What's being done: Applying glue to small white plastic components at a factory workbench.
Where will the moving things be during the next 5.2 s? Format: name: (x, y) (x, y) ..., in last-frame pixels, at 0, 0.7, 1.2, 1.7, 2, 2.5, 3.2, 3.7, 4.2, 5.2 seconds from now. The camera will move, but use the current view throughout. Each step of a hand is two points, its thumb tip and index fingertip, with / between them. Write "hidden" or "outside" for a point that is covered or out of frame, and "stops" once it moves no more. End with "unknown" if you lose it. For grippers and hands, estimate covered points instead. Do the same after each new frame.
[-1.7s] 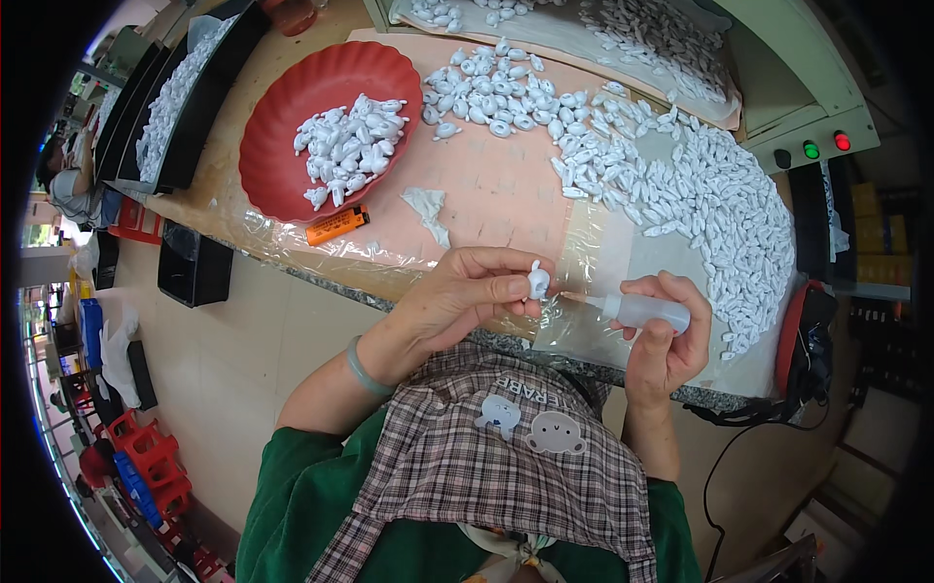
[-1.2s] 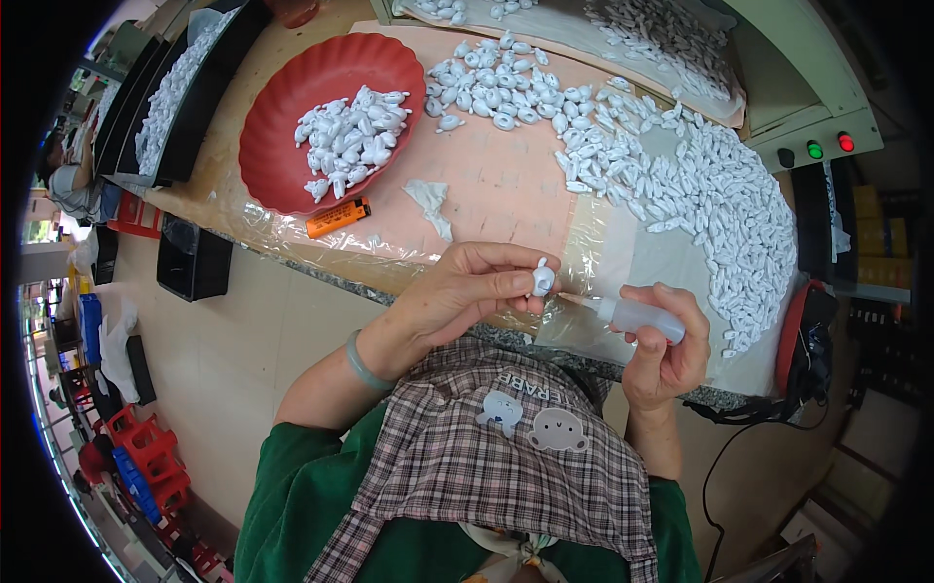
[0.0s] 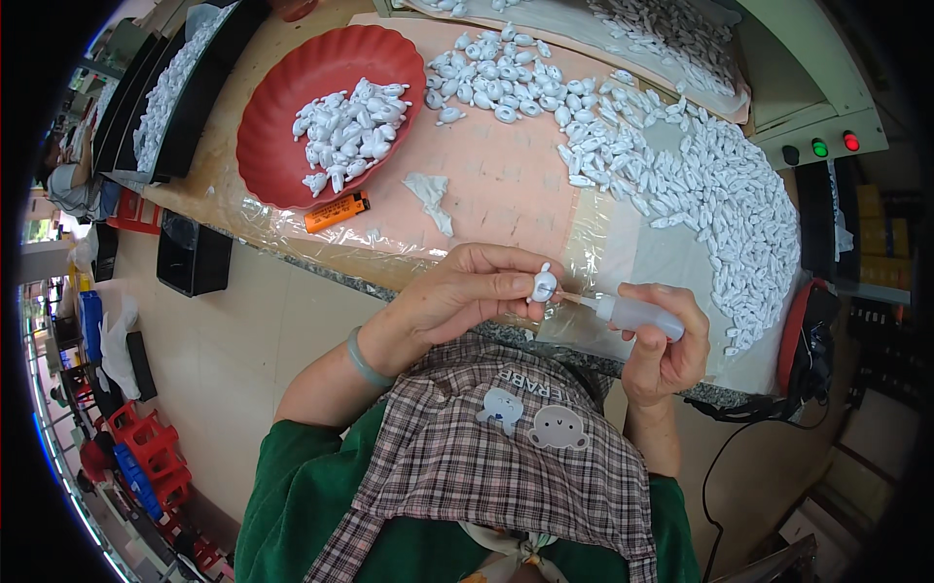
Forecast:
translucent glue bottle: (641, 315) (638, 316) (637, 314) (634, 316) (628, 317) (648, 305) (676, 231) (647, 203) (624, 277) (593, 352)
white plastic figurine body: (543, 284) (542, 283) (540, 280) (537, 272) (535, 270) (535, 268) (529, 271) (533, 269) (537, 267) (538, 327)
white plastic ear-shaped piece: hidden hidden hidden hidden hidden hidden hidden hidden (568, 274) (555, 333)
left hand: (527, 278)/(555, 267) (525, 277)/(550, 268) (524, 272)/(550, 264) (521, 268)/(544, 258) (521, 268)/(542, 257) (521, 266)/(541, 255) (515, 266)/(534, 257) unknown
right hand: (644, 332)/(660, 283) (640, 335)/(658, 287) (637, 334)/(658, 283) (634, 336)/(655, 290) (623, 332)/(649, 291) (646, 319)/(666, 276) (657, 224)/(667, 217) (632, 205)/(655, 198) (584, 273)/(586, 268) (550, 336)/(558, 325)

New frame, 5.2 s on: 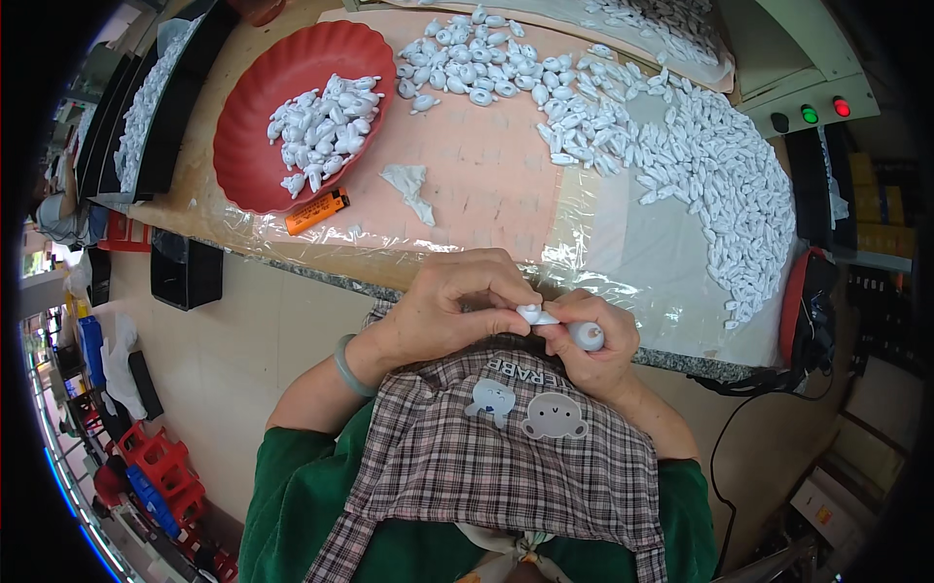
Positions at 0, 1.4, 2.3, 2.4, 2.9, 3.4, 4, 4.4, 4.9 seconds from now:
translucent glue bottle: (587, 335) (579, 344) (577, 341) (577, 340) (582, 322) (590, 312) (592, 301) (587, 295) (496, 212)
white plastic figurine body: (528, 313) (522, 322) (521, 320) (521, 320) (527, 298) (519, 279) (507, 267) (498, 264) (392, 244)
white plastic ear-shaped piece: (546, 318) (539, 328) (538, 327) (538, 326) (546, 305) (540, 286) (522, 254) (511, 251) (413, 242)
right hand: (541, 321)/(549, 310) (534, 331)/(542, 318) (533, 329)/(541, 318) (534, 326)/(541, 315) (538, 310)/(550, 297) (544, 304)/(558, 273) (552, 291)/(559, 272) (548, 286)/(554, 268) (467, 214)/(466, 191)

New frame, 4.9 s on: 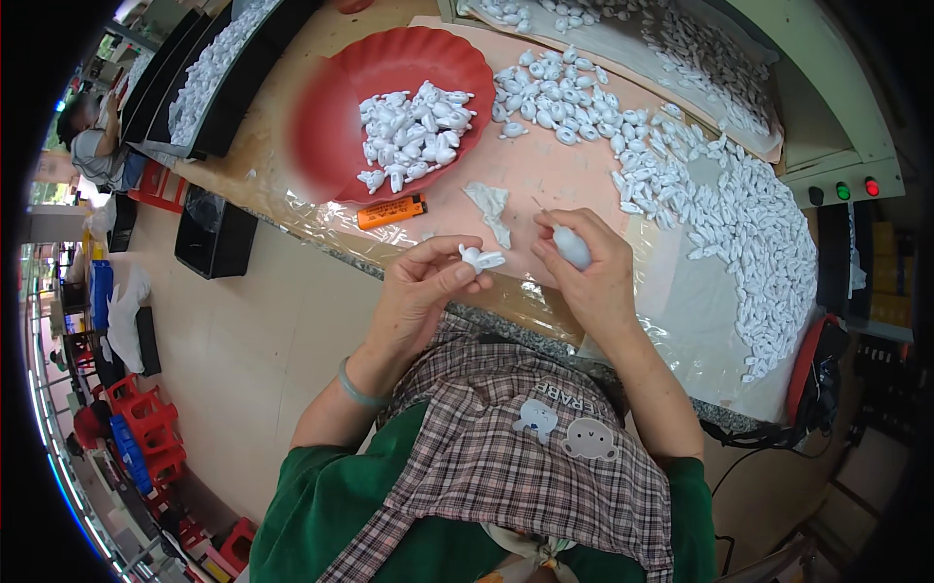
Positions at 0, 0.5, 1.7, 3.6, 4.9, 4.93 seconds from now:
translucent glue bottle: (571, 246) (566, 213) (538, 262) (606, 315) (682, 305) (685, 306)
crumpled white tissue: (490, 208) (490, 208) (492, 223) hidden (477, 226) (477, 226)
white plastic figurine body: (566, 136) (566, 136) (566, 136) hidden (589, 274) (590, 276)
left hand: (469, 267)/(478, 240) (477, 270)/(481, 241) (490, 272)/(482, 244) (559, 143)/(569, 131) (574, 276)/(594, 261) (574, 277)/(594, 263)
right hand: (544, 243)/(547, 222) (536, 216)/(543, 213) (506, 255)/(520, 251) (576, 313)/(581, 299) (672, 307)/(682, 274) (674, 308)/(686, 274)

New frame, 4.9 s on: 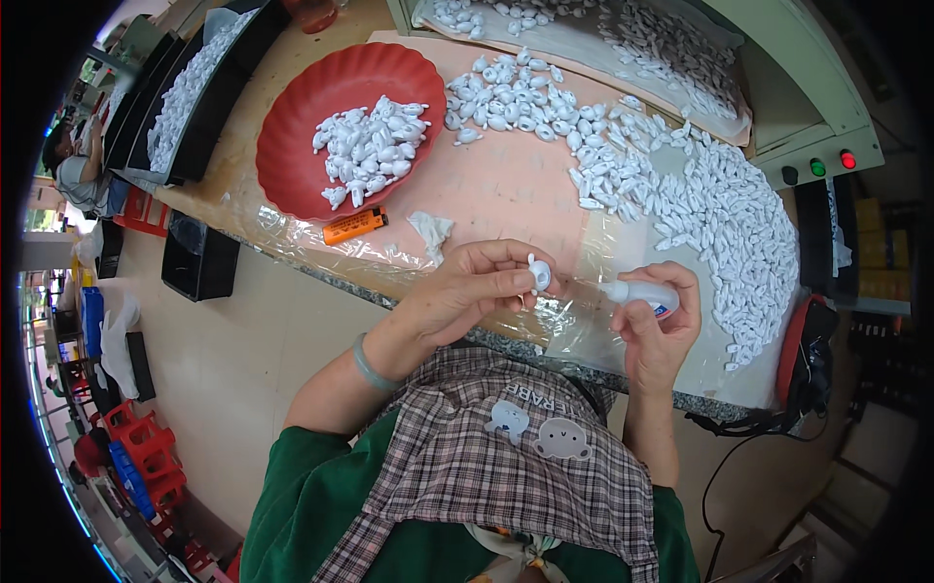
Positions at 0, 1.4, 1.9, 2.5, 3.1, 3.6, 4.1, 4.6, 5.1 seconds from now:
translucent glue bottle: (644, 296) (627, 323) (629, 327) (616, 339) (647, 320) (654, 238) (651, 234) (604, 307) (595, 352)
white plastic figurine body: (540, 274) (537, 291) (539, 301) (534, 290) (531, 286) (524, 287) (522, 286) (536, 292) (539, 325)
white plastic ear-shaped piece: hidden hidden hidden hidden hidden hidden (623, 221) (555, 300) (552, 332)
left hand: (523, 277)/(545, 262) (521, 289)/(548, 274) (524, 294)/(552, 286) (524, 289)/(541, 281) (520, 283)/(536, 276) (511, 285)/(529, 276) (514, 284)/(529, 276) (529, 298)/(539, 282) (533, 338)/(544, 313)
right hand: (630, 299)/(644, 263) (635, 334)/(654, 275) (636, 343)/(657, 284) (608, 359)/(642, 308) (645, 330)/(667, 287) (629, 236)/(640, 219) (619, 230)/(621, 216) (560, 303)/(566, 292) (546, 337)/(563, 328)

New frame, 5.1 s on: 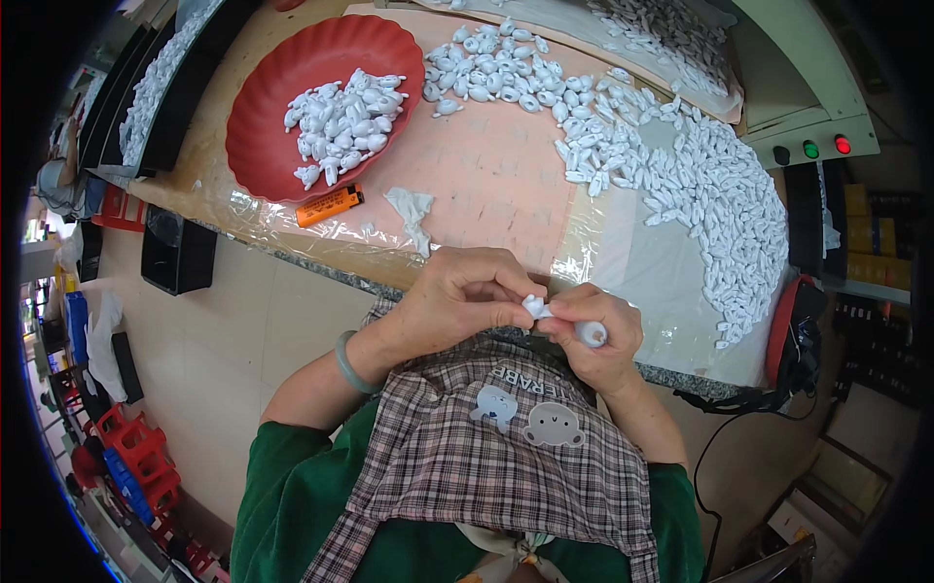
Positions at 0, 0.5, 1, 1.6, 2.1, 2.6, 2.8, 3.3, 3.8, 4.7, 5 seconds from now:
translucent glue bottle: (591, 332) (584, 355) (582, 356) (582, 353) (579, 315) (607, 294) (603, 292) (591, 292) (584, 294) (601, 280) (603, 282)
white plastic figurine body: (533, 305) (530, 321) (529, 323) (529, 321) (525, 287) (514, 270) (508, 264) hidden hidden hidden hidden
white plastic ear-shaped piece: (546, 312) (541, 327) (539, 329) (539, 327) (540, 294) (531, 257) (524, 252) hidden hidden hidden hidden
white plastic figurine body: (447, 106) (447, 106) (447, 106) (447, 106) (447, 106) (447, 106) (447, 106) (447, 106) (474, 148) (532, 242) (531, 251)
left hand: (525, 318)/(537, 292) (525, 338)/(535, 311) (525, 341)/(531, 316) (525, 339)/(530, 314) (521, 302)/(532, 277) (498, 250)/(529, 252) (491, 246)/(523, 249) (364, 120)/(362, 79) (443, 130)/(456, 116) (525, 247)/(543, 230) (529, 257)/(550, 227)
right hand: (538, 317)/(557, 307) (531, 337)/(551, 325) (530, 338)/(549, 326) (530, 335)/(549, 324) (533, 303)/(549, 289) (569, 285)/(576, 261) (567, 282)/(572, 260) (556, 286)/(563, 265) (549, 288)/(558, 269) (595, 280)/(599, 258) (603, 279)/(602, 260)

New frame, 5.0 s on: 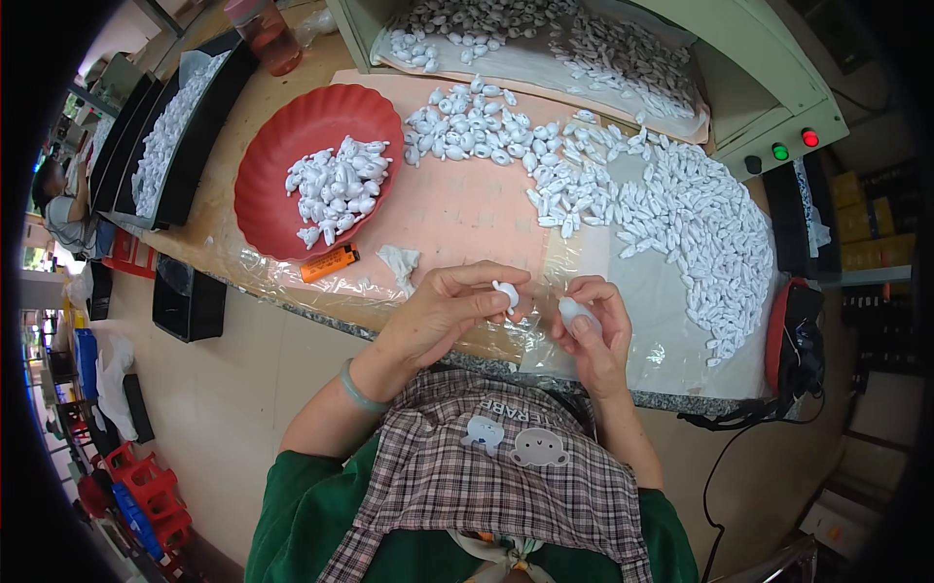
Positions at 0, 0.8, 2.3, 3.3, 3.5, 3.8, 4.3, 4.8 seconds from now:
translucent glue bottle: (578, 316) (618, 337) (606, 346) (592, 349) (596, 345) (626, 291) (585, 236) (584, 251)
white plastic figurine body: (506, 294) (518, 316) (519, 327) (509, 315) (510, 313) (500, 308) (493, 309) (487, 307)
left hand: (505, 300)/(523, 272) (506, 313)/(527, 300) (510, 319)/(531, 311) (503, 311)/(513, 301) (504, 310)/(515, 300) (489, 303)/(500, 294) (483, 306)/(498, 294) (475, 303)/(497, 289)
right hand: (577, 314)/(576, 296) (628, 355)/(642, 298) (608, 367)/(627, 316) (587, 370)/(610, 325) (588, 363)/(613, 320) (605, 300)/(625, 273) (571, 234)/(584, 221) (570, 251)/(576, 235)

